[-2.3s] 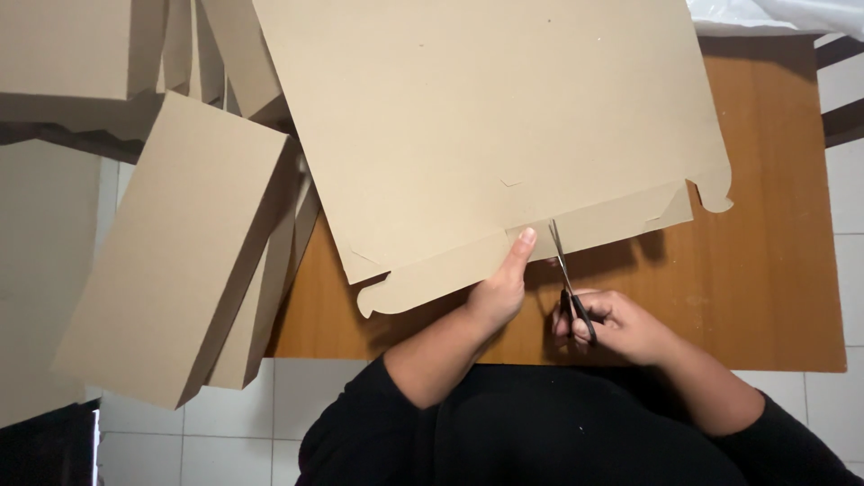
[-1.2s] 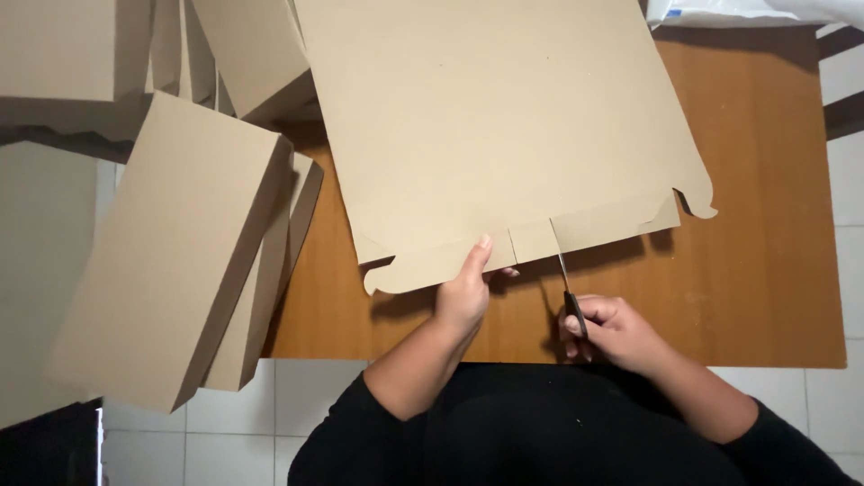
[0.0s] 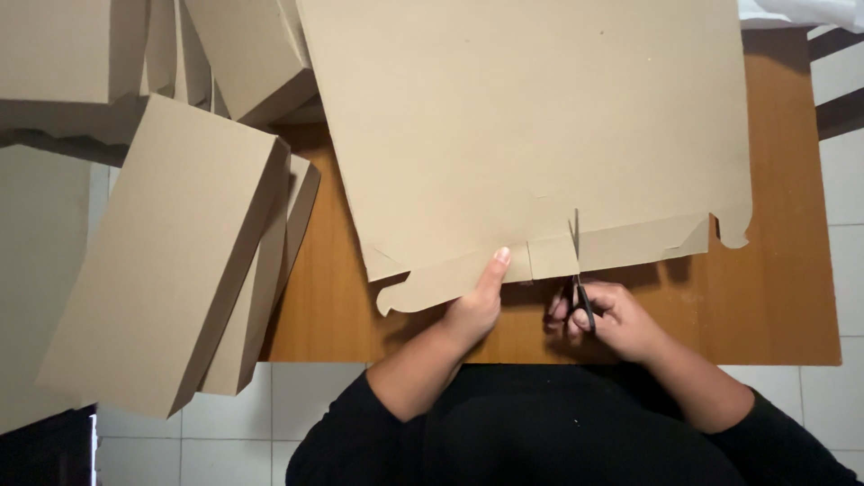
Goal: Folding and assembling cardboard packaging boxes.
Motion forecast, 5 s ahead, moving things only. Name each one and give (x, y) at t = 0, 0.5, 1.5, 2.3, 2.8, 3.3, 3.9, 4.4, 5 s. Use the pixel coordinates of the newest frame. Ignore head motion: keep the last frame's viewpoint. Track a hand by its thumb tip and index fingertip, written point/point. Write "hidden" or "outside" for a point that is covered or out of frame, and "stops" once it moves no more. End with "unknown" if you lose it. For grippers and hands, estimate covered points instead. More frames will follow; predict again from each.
black-handled scissors: (578, 277) (551, 297) (550, 294) (555, 280) (553, 280) (652, 297) (793, 32) (843, 92) (749, 209)
flat die-cut cardboard box blank: (529, 132) (522, 120) (512, 122) (533, 126) (531, 125) (501, 107) (561, 160) (589, 143) (543, 150)
left hand: (505, 255)/(514, 244) (508, 246)/(511, 233) (506, 244)/(504, 224) (523, 254)/(540, 267) (518, 253)/(531, 249) (451, 234)/(469, 235) (424, 231)/(429, 222) (337, 230)/(429, 207) (482, 240)/(472, 208)
right hand: (570, 312)/(563, 316) (550, 340)/(542, 338) (549, 339)/(548, 339) (558, 320)/(548, 325) (550, 320)/(547, 323) (678, 369)/(625, 332) (763, 81)/(753, 66) (816, 123)/(787, 126) (725, 219)/(702, 225)

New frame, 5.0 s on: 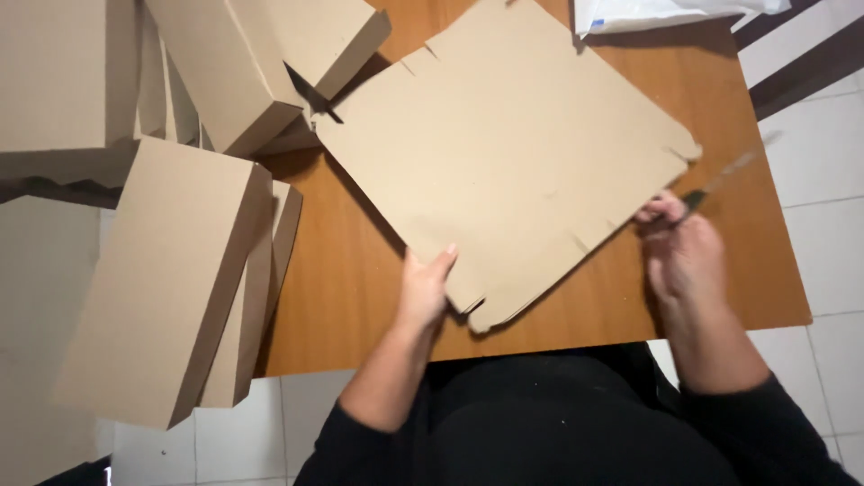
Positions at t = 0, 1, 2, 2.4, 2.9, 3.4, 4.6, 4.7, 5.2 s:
black-handled scissors: (702, 193) (667, 169) (636, 294) (600, 345) (574, 303) (570, 296) (571, 292) (569, 279) (565, 277)
flat die-cut cardboard box blank: (502, 162) (487, 158) (504, 145) (511, 170) (487, 160) (486, 156) (485, 148) stops
left hand: (454, 251)/(444, 223) (325, 264)/(379, 226) (511, 257)/(528, 264) (524, 274)/(548, 287) (520, 255)/(546, 267) (519, 254)/(546, 263) (487, 253)/(505, 259) stops
right hand: (682, 205)/(663, 214) (652, 198)/(638, 199) (631, 331)/(629, 324) (635, 400)/(624, 385) (581, 336)/(576, 356) (581, 327)/(577, 353) (577, 316)/(575, 338) (578, 306)/(571, 332) (569, 300)/(567, 325)

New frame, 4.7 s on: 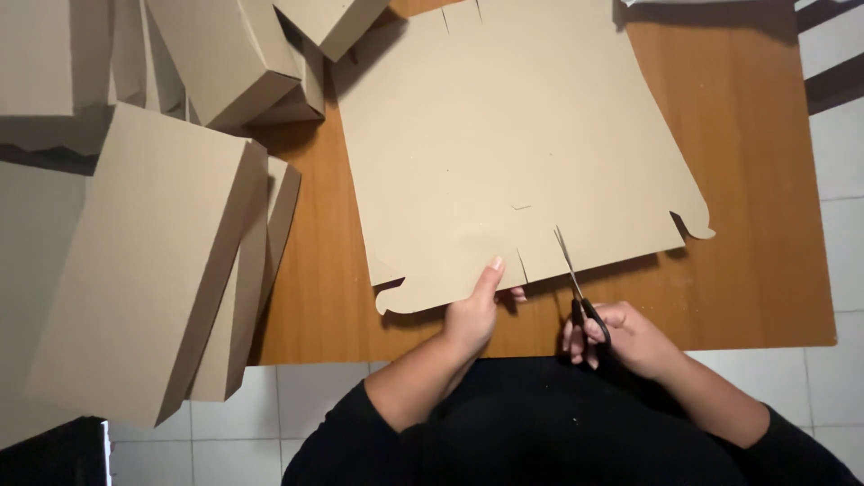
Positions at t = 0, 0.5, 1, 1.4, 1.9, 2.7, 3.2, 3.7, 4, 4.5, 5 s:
black-handled scissors: (579, 293) (574, 289) (576, 279) (572, 278) (580, 318) (548, 316) (547, 313) (548, 312) (548, 312) (548, 302) (546, 287)
flat die-cut cardboard box blank: (504, 143) (504, 144) (511, 147) (508, 147) (516, 141) (509, 146) (511, 147) (512, 144) (511, 143) (518, 145) (521, 148)
left hand: (498, 263)/(516, 273) (500, 262)/(515, 268) (501, 264)/(519, 274) (502, 264)/(519, 278) (501, 253)/(518, 258) (508, 257)/(531, 269) stops
right hand: (586, 324)/(576, 347) (577, 316)/(571, 339) (581, 308)/(571, 333) (578, 304)/(567, 329) (603, 355)/(576, 374) (557, 343)/(552, 369) (553, 342)/(550, 367) (554, 339)/(552, 364) (551, 338)/(550, 362) (550, 330)/(547, 350) (551, 313)/(545, 339)

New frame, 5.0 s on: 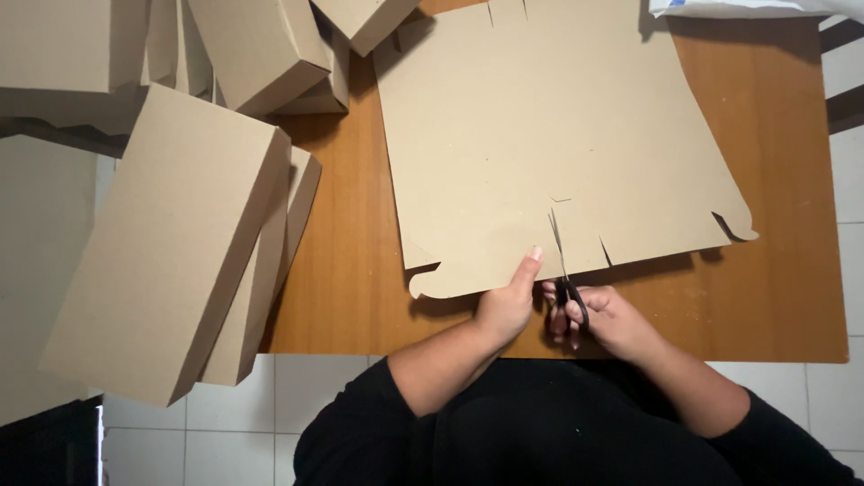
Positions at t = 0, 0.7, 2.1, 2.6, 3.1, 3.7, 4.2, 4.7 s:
black-handled scissors: (564, 277) (571, 301) (742, 109) (753, 116) stops
flat die-cut cardboard box blank: (545, 138) (542, 139) (510, 185) (532, 213) (554, 207) (563, 193) (559, 179) (555, 171)
left hand: (533, 253)/(548, 260) (529, 249)/(543, 255) (398, 243)/(386, 223) (402, 203)/(360, 158) (498, 391)/(500, 286) (499, 323)/(512, 305) (542, 290)/(517, 284) (498, 277)/(484, 228)
right hand: (567, 304)/(559, 330) (584, 339)/(575, 356) (728, 137)/(737, 135) (670, 202)/(699, 194) (718, 242)/(714, 220) (716, 275)/(747, 239) (574, 286)/(599, 292) (612, 270)/(610, 248)

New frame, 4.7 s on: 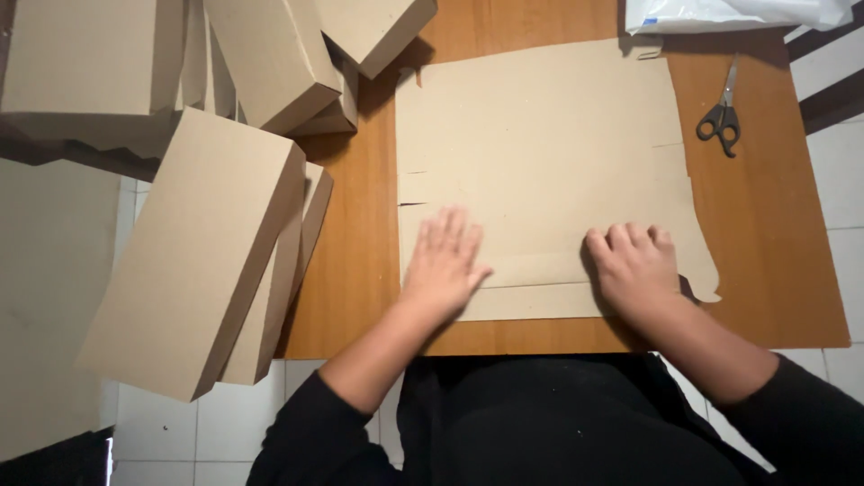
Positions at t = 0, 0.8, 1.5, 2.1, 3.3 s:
flat die-cut cardboard box blank: (543, 170) (542, 163) (524, 178) (543, 193) (535, 168)
left hand: (494, 271)/(480, 226) (524, 251)/(501, 255) (522, 280)/(493, 274) (507, 371)/(500, 302) (507, 226)/(487, 172)
right hand: (601, 261)/(597, 239) (655, 315)/(682, 250) (669, 271)/(671, 250) (730, 259)/(717, 257) (656, 164)/(656, 148)

